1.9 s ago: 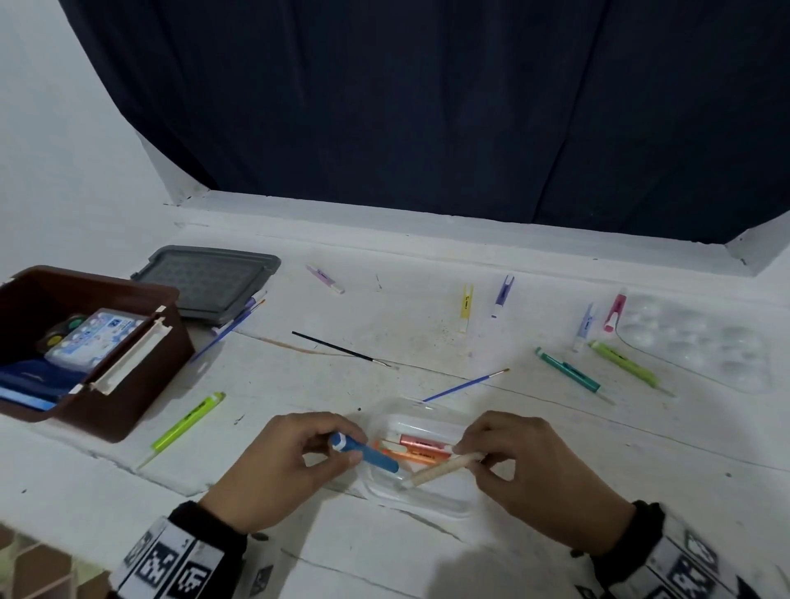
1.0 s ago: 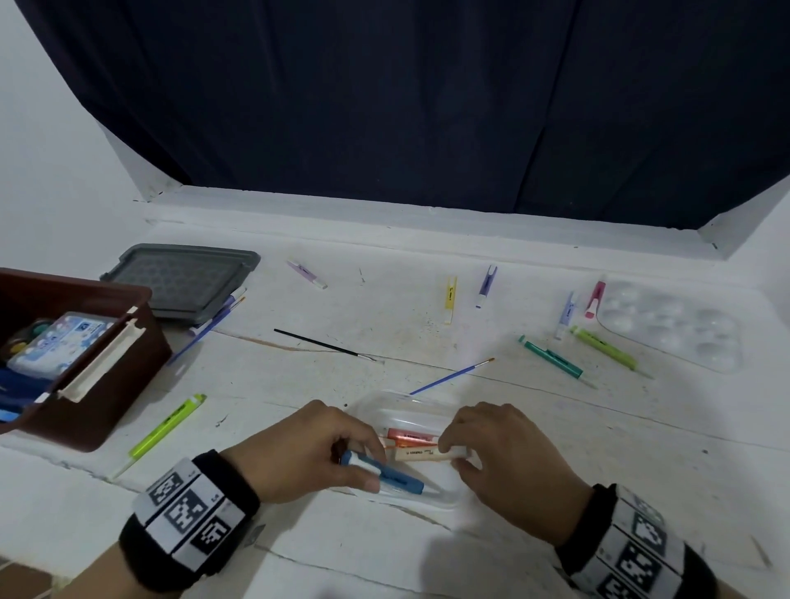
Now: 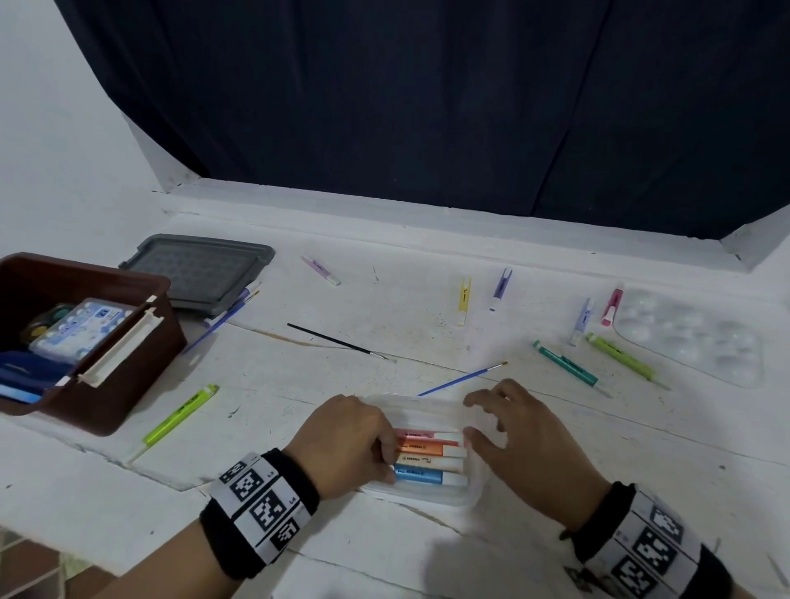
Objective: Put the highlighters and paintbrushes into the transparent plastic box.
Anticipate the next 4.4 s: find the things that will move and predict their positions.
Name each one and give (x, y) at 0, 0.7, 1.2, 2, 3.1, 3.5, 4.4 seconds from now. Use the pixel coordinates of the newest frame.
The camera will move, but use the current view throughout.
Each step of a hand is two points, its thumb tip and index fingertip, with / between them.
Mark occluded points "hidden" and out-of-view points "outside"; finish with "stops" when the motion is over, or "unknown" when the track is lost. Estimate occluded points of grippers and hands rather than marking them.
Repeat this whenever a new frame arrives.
blue highlighter: (420, 474) (347, 458) stops
neon yellow highlighter: (178, 417) (178, 417) (206, 398) (238, 312) (212, 374) (246, 440) (355, 432)
lilac highlighter: (321, 270) (321, 270) (321, 270) (309, 261) (334, 404) (325, 416) (348, 413)
transparent plastic box: (422, 452) (361, 437) stops
left hand: (400, 470)/(397, 453) (331, 460)/(340, 450) (194, 442)/(203, 405) (235, 306)/(234, 287) (212, 377)/(225, 353) (260, 448)/(264, 429) (349, 432)/(356, 416)
right hand: (462, 425)/(459, 404) (398, 410)/(396, 413) (375, 350)/(388, 362) (317, 289)/(323, 285) (350, 393)/(339, 394) (341, 432)/(339, 421) (376, 403)/(362, 397)

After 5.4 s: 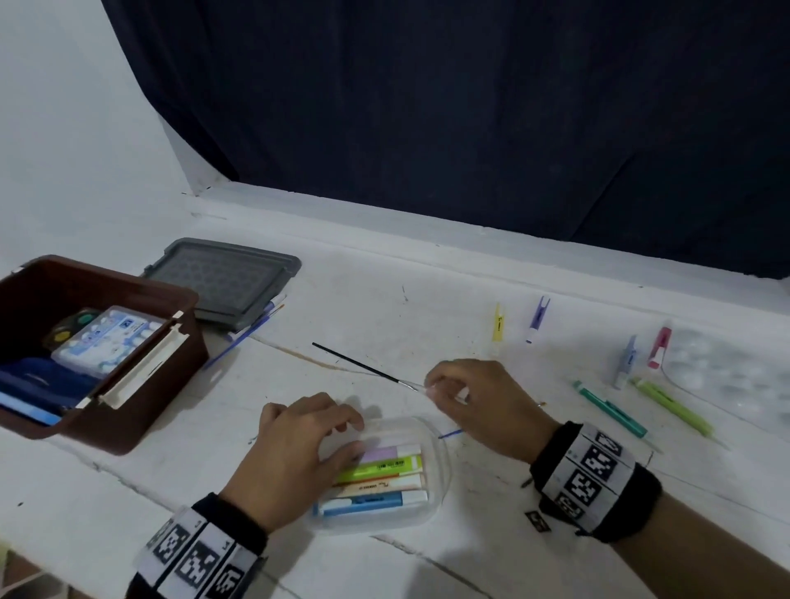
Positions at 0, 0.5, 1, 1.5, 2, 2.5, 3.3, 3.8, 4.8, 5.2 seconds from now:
purple highlighter: (538, 316) (538, 318) (540, 310) (561, 345) (509, 354) (400, 427) (364, 482) stops
pastel yellow highlighter: (497, 326) (497, 326) (497, 326) (497, 326) (463, 339) (320, 402) (250, 492) (320, 439) (305, 433) (401, 485)
left hand: (368, 443)/(363, 434) (368, 411)/(372, 409) (476, 319)/(479, 317) (503, 337)/(503, 328) (454, 345)/(473, 343) (299, 428)/(318, 384) (239, 458)/(250, 447) (307, 456)/(332, 435) (306, 413)/(325, 393) (382, 491)/(402, 488)
right hand: (431, 391)/(428, 393) (536, 323)/(537, 321) (536, 331)/(535, 338) (570, 362)/(572, 345) (540, 397)/(523, 366) (428, 435)/(417, 434) (380, 469)/(366, 464) (381, 473)/(376, 468) (430, 442)/(420, 445) (433, 444)/(423, 455)

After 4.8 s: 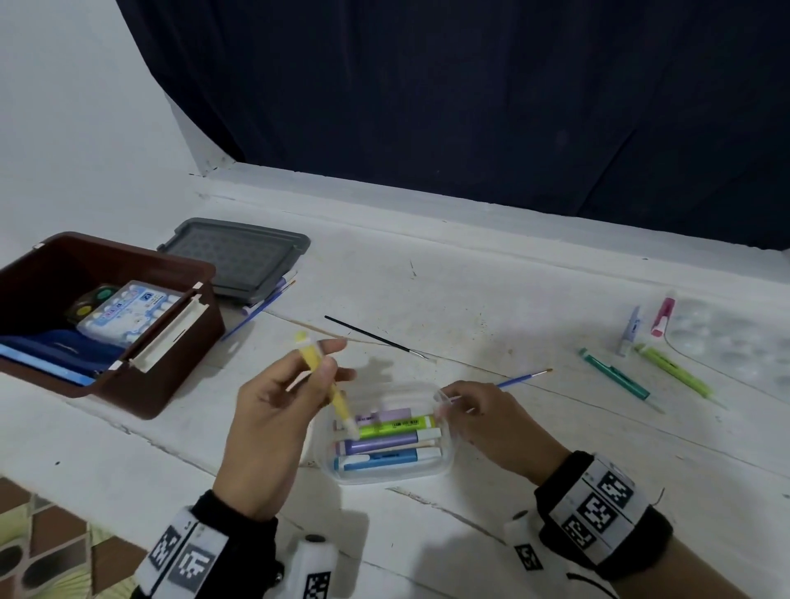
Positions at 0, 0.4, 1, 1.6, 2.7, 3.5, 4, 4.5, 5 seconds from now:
pastel yellow highlighter: (328, 385) (417, 440) (412, 450) (398, 452) stops
teal highlighter: (618, 378) (618, 378) (618, 378) (618, 378) (641, 414) (418, 384) (354, 421) (376, 429) (381, 426)
light green highlighter: (678, 373) (678, 373) (678, 373) (678, 373) (682, 374) (534, 391) (428, 373) (399, 402) (386, 413)
left hand: (330, 365)/(346, 349) (399, 445)/(417, 443) (408, 463)/(415, 442) (473, 412)/(469, 390) (610, 390)/(618, 393) (407, 371)/(413, 375) (336, 434)/(346, 418) (357, 440)/(360, 423) (362, 437)/(356, 426)
right hand: (442, 402)/(433, 406) (444, 405)/(435, 415) (446, 406)/(443, 420) (495, 398)/(483, 385) (712, 396)/(699, 397) (537, 372)/(543, 355) (453, 364)/(447, 365) (414, 396)/(405, 394) (406, 406)/(397, 405)

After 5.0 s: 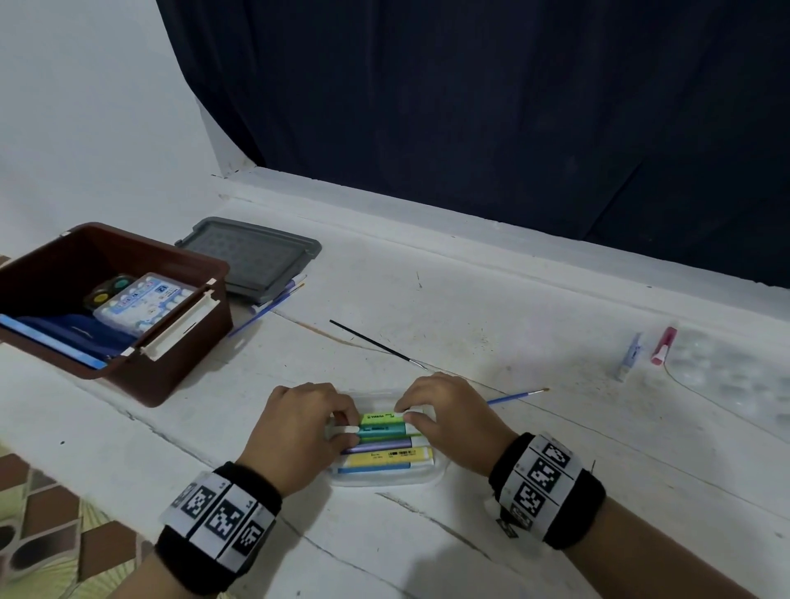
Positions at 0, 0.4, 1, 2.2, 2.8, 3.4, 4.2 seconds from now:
periwinkle highlighter: (630, 356) (630, 356) (630, 356) (622, 355) (568, 306) (333, 356) (302, 420)
magenta highlighter: (663, 346) (663, 346) (663, 346) (656, 345) (610, 377) (444, 417) (383, 440)
left hand: (357, 441)/(352, 429) (353, 441)/(352, 426) (500, 379)/(494, 378) (609, 353)/(618, 358) (569, 334)/(573, 313) (363, 409)/(360, 356) (310, 428)/(296, 385)
right hand: (402, 413)/(393, 411) (409, 414)/(396, 410) (526, 394)/(515, 387) (659, 366)/(643, 358) (624, 388)/(624, 388) (485, 429)/(466, 421) (408, 442)/(394, 441)

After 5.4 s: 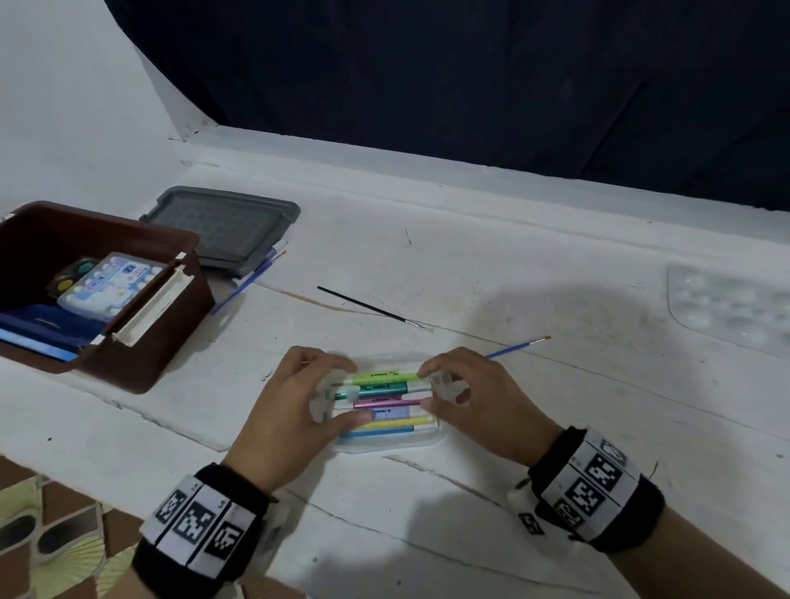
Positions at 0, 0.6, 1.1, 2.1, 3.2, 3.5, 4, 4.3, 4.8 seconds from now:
violet highlighter with white ends: (262, 266) (262, 266) hidden hidden (311, 367) (368, 379) (385, 413) (384, 417) (389, 420)
left hand: (367, 418)/(358, 377) (351, 399)/(345, 367) (312, 258)/(311, 252) (293, 260)/(302, 263) (298, 325)/(312, 301) (341, 349)/(339, 340) (365, 407)/(366, 395) (346, 416)/(360, 398) (348, 414)/(357, 409)
right hand: (421, 399)/(420, 378) (419, 394)/(421, 362) (416, 344)/(427, 341) (418, 338)/(423, 350) (429, 362)/(424, 360) (430, 365)/(426, 362) (433, 363)/(427, 359) (432, 362)/(429, 364) (433, 360)/(429, 366)

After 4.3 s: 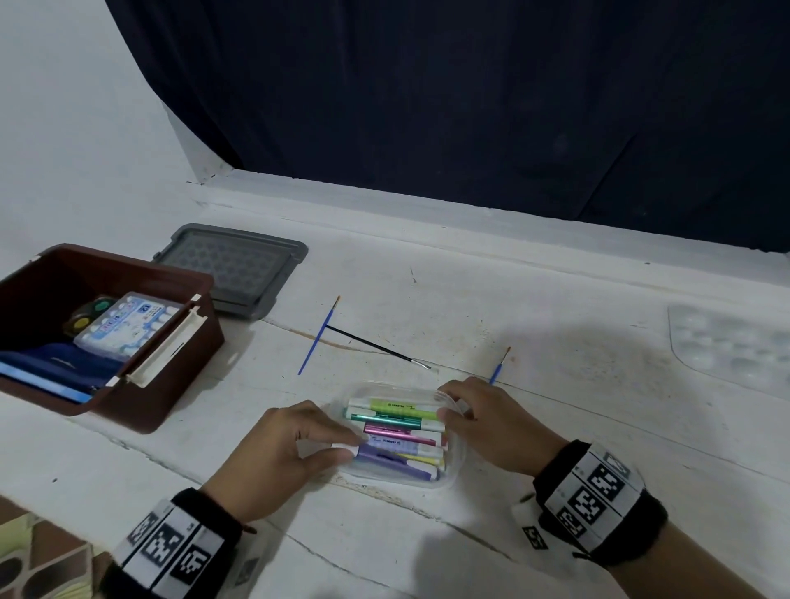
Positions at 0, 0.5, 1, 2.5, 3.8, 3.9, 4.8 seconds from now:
transparent plastic box: (399, 435) (398, 437) (396, 435) (358, 429) (353, 435) (354, 435) (334, 432)
white plastic lid: hidden hidden hidden (359, 420) (355, 428) (356, 427) (336, 423)
left hand: (352, 461)/(367, 443) (354, 459)/(364, 453) (316, 402)/(329, 400) (312, 416)/(317, 383) (299, 434)/(313, 386) (301, 434)/(313, 389) (265, 420)/(272, 395)
right hand: (438, 404)/(435, 406) (439, 403)/(435, 408) (450, 402)/(442, 410) (408, 390)/(404, 388) (382, 438)/(400, 395) (385, 438)/(404, 402) (321, 489)/(354, 377)

